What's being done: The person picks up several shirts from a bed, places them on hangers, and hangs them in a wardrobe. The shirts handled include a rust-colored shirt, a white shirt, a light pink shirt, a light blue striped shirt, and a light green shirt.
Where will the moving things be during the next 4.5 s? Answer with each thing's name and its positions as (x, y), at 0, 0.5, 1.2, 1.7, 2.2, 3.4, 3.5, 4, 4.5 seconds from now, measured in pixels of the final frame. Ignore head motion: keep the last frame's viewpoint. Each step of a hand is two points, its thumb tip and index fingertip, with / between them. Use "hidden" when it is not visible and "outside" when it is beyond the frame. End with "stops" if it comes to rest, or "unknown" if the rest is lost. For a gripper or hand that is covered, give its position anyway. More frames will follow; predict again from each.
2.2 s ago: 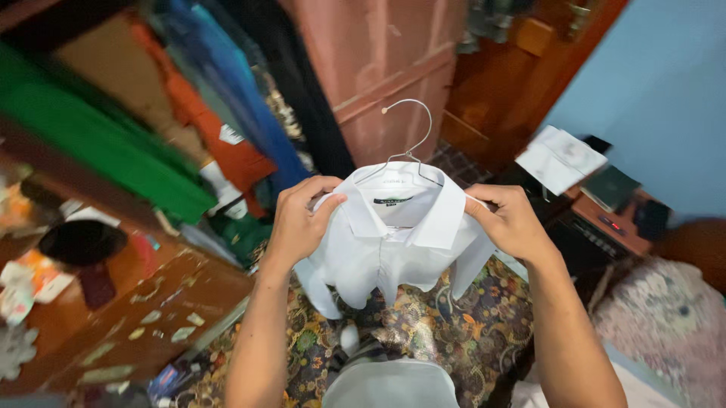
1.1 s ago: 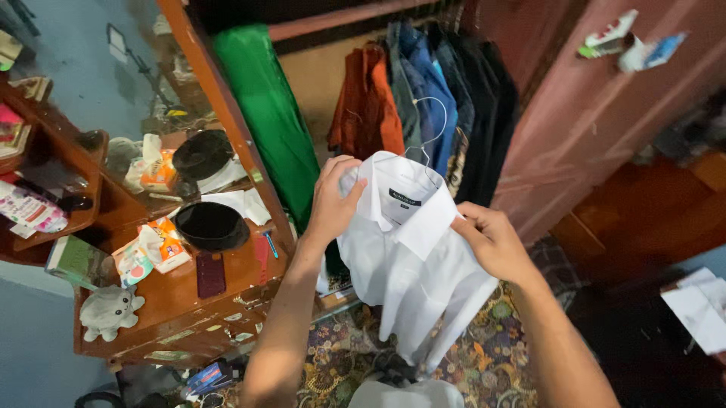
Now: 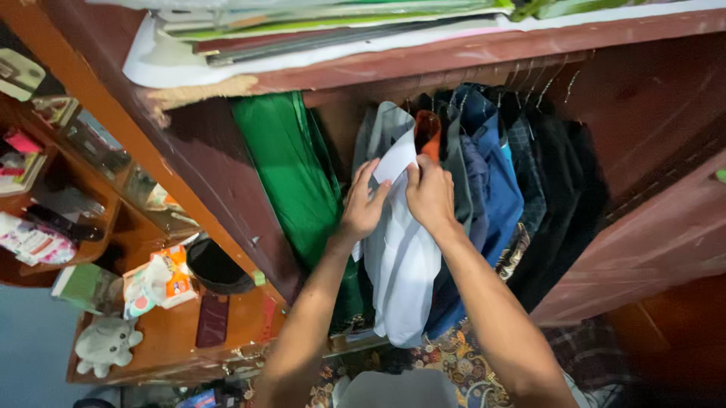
white shirt on a wire hanger: (403, 244) (393, 229) (395, 228) (401, 228) (416, 242) outside outside hidden hidden
left hand: (388, 183)/(375, 160) (395, 178)/(388, 157) (399, 196)/(383, 161) (408, 211)/(395, 169) (418, 222)/(415, 185) outside outside outside outside
right hand: (410, 164)/(412, 169) (411, 166)/(414, 166) (415, 188)/(418, 177) (422, 196)/(426, 183) (437, 222)/(449, 202) outside outside outside outside

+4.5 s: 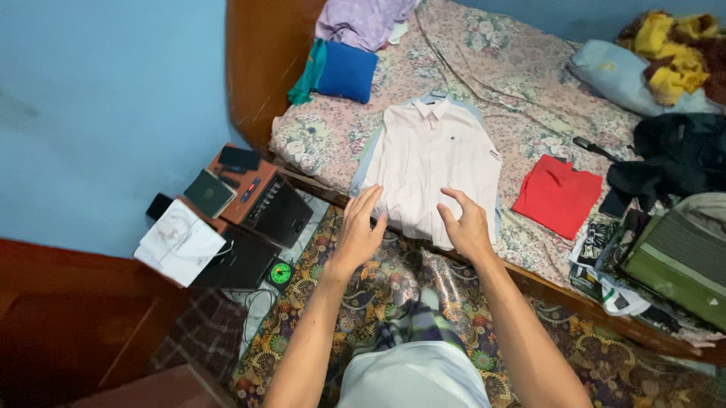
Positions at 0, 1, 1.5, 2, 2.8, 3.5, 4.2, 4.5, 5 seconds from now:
light pink shirt on a wire hanger: (433, 168) (433, 168) (433, 168) (440, 178) (426, 167) (424, 91) (428, 105) (426, 112) (432, 116)
left hand: (384, 214)/(379, 187) (395, 113)/(395, 96) (398, 116)/(398, 103) (404, 117)/(402, 106) (390, 83)/(389, 82) (385, 21)/(390, 15) (384, 7)/(388, 11) (369, 19)/outside (380, 35)/(393, 28)
right hand: (439, 207)/(443, 190) (430, 99)/(435, 91) (432, 98)/(436, 94) (449, 106)/(455, 97) (462, 105)/(462, 103) (479, 38)/(479, 23) (468, 57)/(480, 40) (481, 49)/(487, 50) (478, 56)/(488, 55)

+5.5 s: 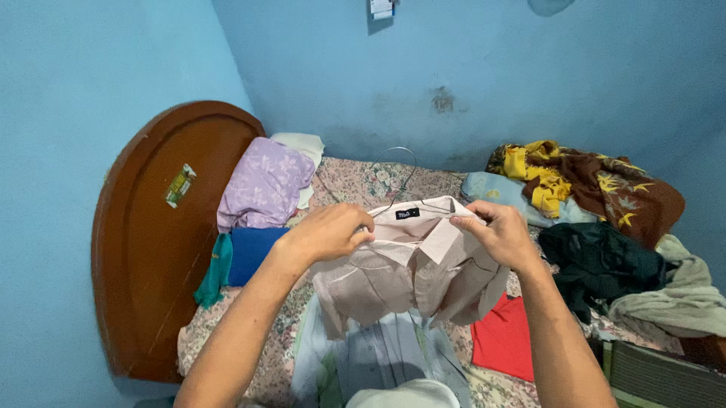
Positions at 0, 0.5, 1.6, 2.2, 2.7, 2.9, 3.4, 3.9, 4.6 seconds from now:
light pink shirt on a wire hanger: (408, 272) (406, 278) (395, 280) (408, 278) (411, 259) (403, 261) (377, 279) outside outside
left hand: (369, 235)/(368, 229) (372, 233)/(364, 230) (370, 238)/(358, 234) (358, 222)/(362, 209) (329, 220)/(323, 211) (307, 216)/(306, 208) (267, 274)/(261, 267) outside unknown
right hand: (456, 218)/(460, 216) (457, 226)/(457, 225) (457, 248)/(448, 237) (463, 229)/(458, 218) (495, 221)/(493, 221) (486, 228)/(487, 227) (420, 220)/(429, 225) (316, 298)/(327, 296) outside

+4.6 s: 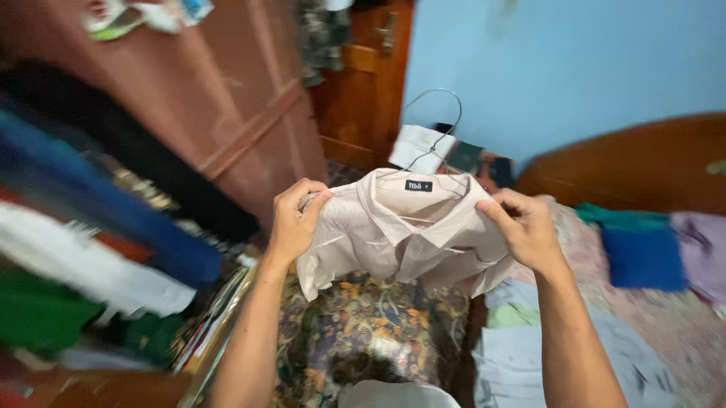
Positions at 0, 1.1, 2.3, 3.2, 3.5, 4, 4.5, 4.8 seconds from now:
white shirt on a wire hanger: (96, 270) (96, 270) (96, 270) (96, 270) outside outside outside outside
light pink shirt on a wire hanger: (406, 240) (219, 248) (79, 251) (62, 232) (6, 229) stops
left hand: (326, 193)/(325, 193) (28, 273)/outside outside outside outside outside outside outside
right hand: (482, 206)/(484, 212) (176, 164)/(179, 171) outside outside outside outside outside outside

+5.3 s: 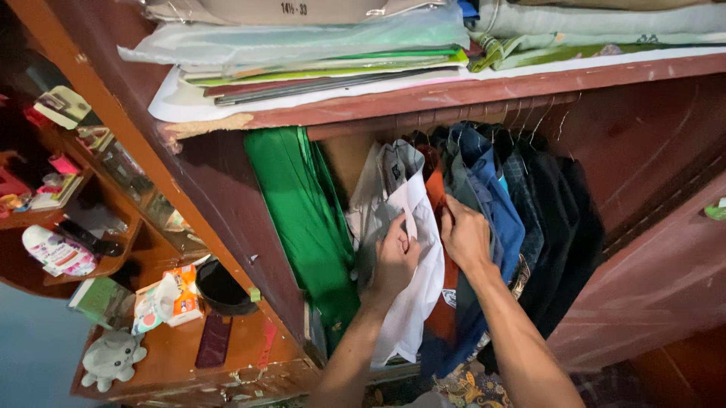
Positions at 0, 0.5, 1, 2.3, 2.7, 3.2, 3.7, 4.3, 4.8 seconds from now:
white shirt on a wire hanger: (420, 272) (409, 270) (400, 269) (500, 341) hidden hidden hidden hidden hidden
left hand: (415, 238)/(409, 215) (412, 238)/(407, 214) (406, 237)/(396, 211) outside outside outside unknown
right hand: (445, 209)/(446, 195) (440, 210)/(442, 196) (427, 224)/(433, 215) outside outside unknown

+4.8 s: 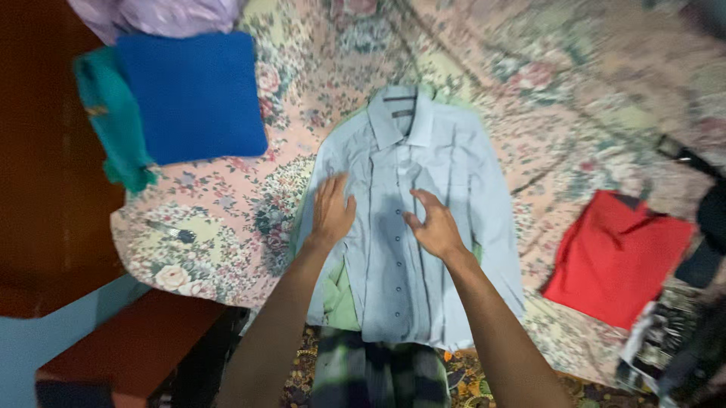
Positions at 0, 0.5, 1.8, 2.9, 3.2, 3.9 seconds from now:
left hand: (351, 198)/(345, 174) (368, 141)/(356, 127) unknown

